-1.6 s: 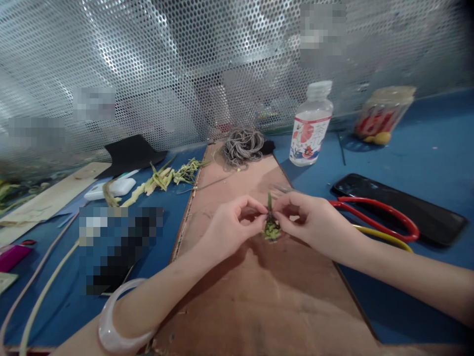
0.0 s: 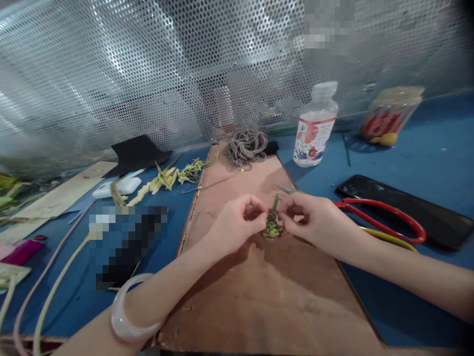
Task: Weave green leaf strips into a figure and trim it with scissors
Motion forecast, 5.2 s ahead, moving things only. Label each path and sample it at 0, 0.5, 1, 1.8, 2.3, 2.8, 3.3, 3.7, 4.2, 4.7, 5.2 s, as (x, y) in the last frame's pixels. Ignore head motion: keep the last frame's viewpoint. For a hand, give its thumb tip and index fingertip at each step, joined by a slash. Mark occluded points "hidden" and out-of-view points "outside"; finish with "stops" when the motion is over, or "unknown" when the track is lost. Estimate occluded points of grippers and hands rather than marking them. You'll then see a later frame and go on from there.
left hand: (268, 217)/(267, 213) (265, 219)/(269, 214) (267, 219)/(270, 220) (265, 222)/(269, 223) (265, 222)/(271, 223) (265, 222)/(270, 224) (266, 227)/(265, 232) (262, 227)/(261, 230) (262, 225)/(263, 227) (270, 223)/(271, 226) (267, 221)/(270, 224)
right hand: (282, 218)/(280, 218) (281, 219)/(279, 220) (281, 221)/(279, 223) (281, 216)/(279, 221) (278, 216)/(271, 218) (280, 223)/(278, 228) (284, 221)/(288, 230) (285, 224)/(288, 232) (285, 223)/(290, 232) (286, 220)/(290, 230) (282, 221)/(278, 221)

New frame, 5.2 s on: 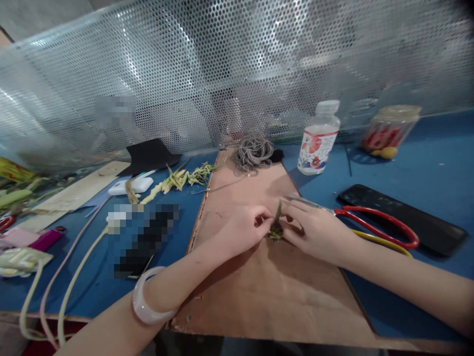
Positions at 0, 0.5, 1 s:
right hand: (287, 223)/(283, 222) (287, 221)/(287, 226) (288, 224)/(295, 233)

